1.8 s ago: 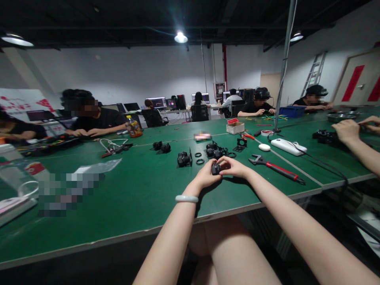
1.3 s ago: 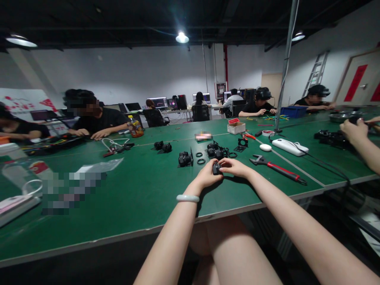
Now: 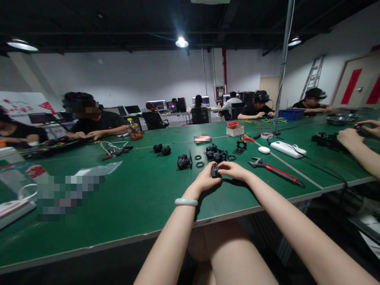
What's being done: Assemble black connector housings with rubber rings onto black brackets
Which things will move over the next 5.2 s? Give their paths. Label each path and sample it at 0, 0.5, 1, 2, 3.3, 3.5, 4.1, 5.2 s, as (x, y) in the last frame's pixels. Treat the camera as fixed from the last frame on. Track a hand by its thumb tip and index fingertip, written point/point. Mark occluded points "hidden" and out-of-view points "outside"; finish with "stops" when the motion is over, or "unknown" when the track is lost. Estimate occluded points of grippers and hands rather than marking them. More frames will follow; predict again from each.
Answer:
black connector housing: (215, 172) (215, 171) (215, 171) (214, 172) (213, 171) (211, 169) (207, 165) (213, 168)
red-handled adjustable wrench: (275, 171) (275, 171) (275, 171) (275, 171) (275, 171) (275, 171) (277, 170) (240, 165)
right hand: (220, 173)/(217, 169) (221, 178)/(217, 166) (220, 177)/(217, 168) (219, 175)/(216, 168) (233, 159)/(232, 154) (254, 157)/(254, 152) (255, 164)/(265, 163) (237, 169)/(232, 161)

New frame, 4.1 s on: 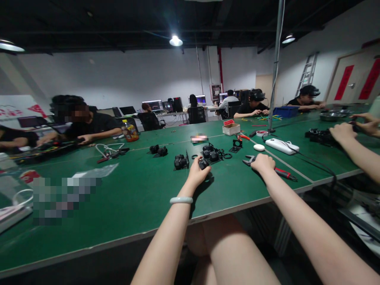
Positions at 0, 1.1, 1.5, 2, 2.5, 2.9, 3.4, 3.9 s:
black connector housing: (203, 165) (208, 167) (210, 167) (212, 167) (212, 165) (212, 165) (211, 166) (208, 167)
red-handled adjustable wrench: (270, 167) (234, 163) (240, 168) (239, 169) (237, 168) (237, 168) (236, 169) (233, 169)
left hand: (209, 167)/(203, 156) (210, 171)/(212, 161) stops
right hand: (250, 162)/(259, 160) (232, 167)/(227, 160) (235, 167)/(233, 164) (233, 168)/(232, 163) (233, 167)/(231, 163) (233, 167)/(232, 162) (233, 167)/(231, 163) (226, 174)/(226, 158)

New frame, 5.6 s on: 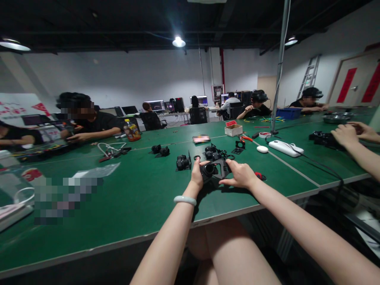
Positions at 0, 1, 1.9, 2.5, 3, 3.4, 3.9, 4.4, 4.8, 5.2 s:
black connector housing: (208, 169) (208, 167) (210, 170) (209, 170) (212, 169) (215, 169) (218, 174) (216, 173) stops
red-handled adjustable wrench: (236, 172) (235, 172) (236, 172) (235, 174) (237, 172) (252, 169) (267, 167) stops
right hand: (222, 183)/(226, 162) (220, 182)/(224, 162) (224, 183)/(226, 163) (224, 184)/(225, 164) (224, 182)/(226, 163) (234, 175)/(239, 162) (248, 161)/(256, 163) (249, 160)/(258, 161) (232, 165)/(232, 163) (220, 176)/(218, 171)

